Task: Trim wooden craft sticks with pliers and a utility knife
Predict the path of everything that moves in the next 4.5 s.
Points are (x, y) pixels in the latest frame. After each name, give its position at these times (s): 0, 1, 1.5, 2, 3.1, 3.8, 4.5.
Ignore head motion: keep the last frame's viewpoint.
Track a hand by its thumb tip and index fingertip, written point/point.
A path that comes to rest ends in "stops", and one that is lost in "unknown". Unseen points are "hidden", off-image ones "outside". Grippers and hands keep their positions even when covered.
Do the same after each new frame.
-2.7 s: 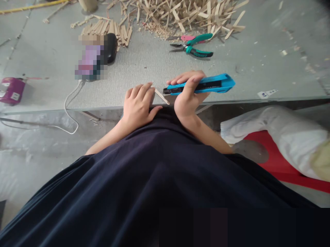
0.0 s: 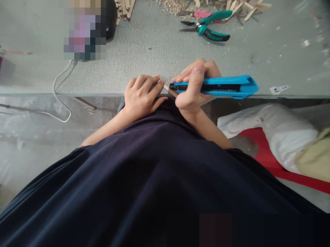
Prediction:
blue utility knife: hidden hidden hidden (215, 92) hidden (219, 63) (198, 53)
wooden craft stick: (169, 90) (169, 91) (169, 91) (169, 91) (167, 93) (161, 70) (157, 53)
left hand: (168, 106)/(163, 81) (170, 104)/(165, 84) (169, 104)/(164, 84) (170, 102)/(164, 86) (163, 88)/(162, 89) (152, 72)/(151, 81) (153, 63)/(153, 62)

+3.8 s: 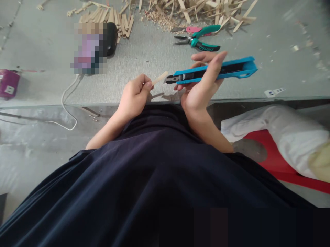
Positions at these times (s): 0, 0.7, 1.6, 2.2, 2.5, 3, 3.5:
blue utility knife: (211, 72) (189, 66) (196, 71) (194, 82) (190, 85) (187, 88) (185, 90)
wooden craft stick: (158, 80) (153, 66) (153, 91) (152, 95) stops
left hand: (150, 82)/(150, 90) (151, 74)/(151, 74) (148, 89)/(145, 94) (157, 111)/(146, 102) stops
right hand: (221, 60)/(194, 59) (193, 64)/(188, 61) (189, 64)/(185, 68) (235, 80)/(186, 84) (233, 79)/(183, 86) (227, 85)/(184, 88) (220, 76)/(180, 89)

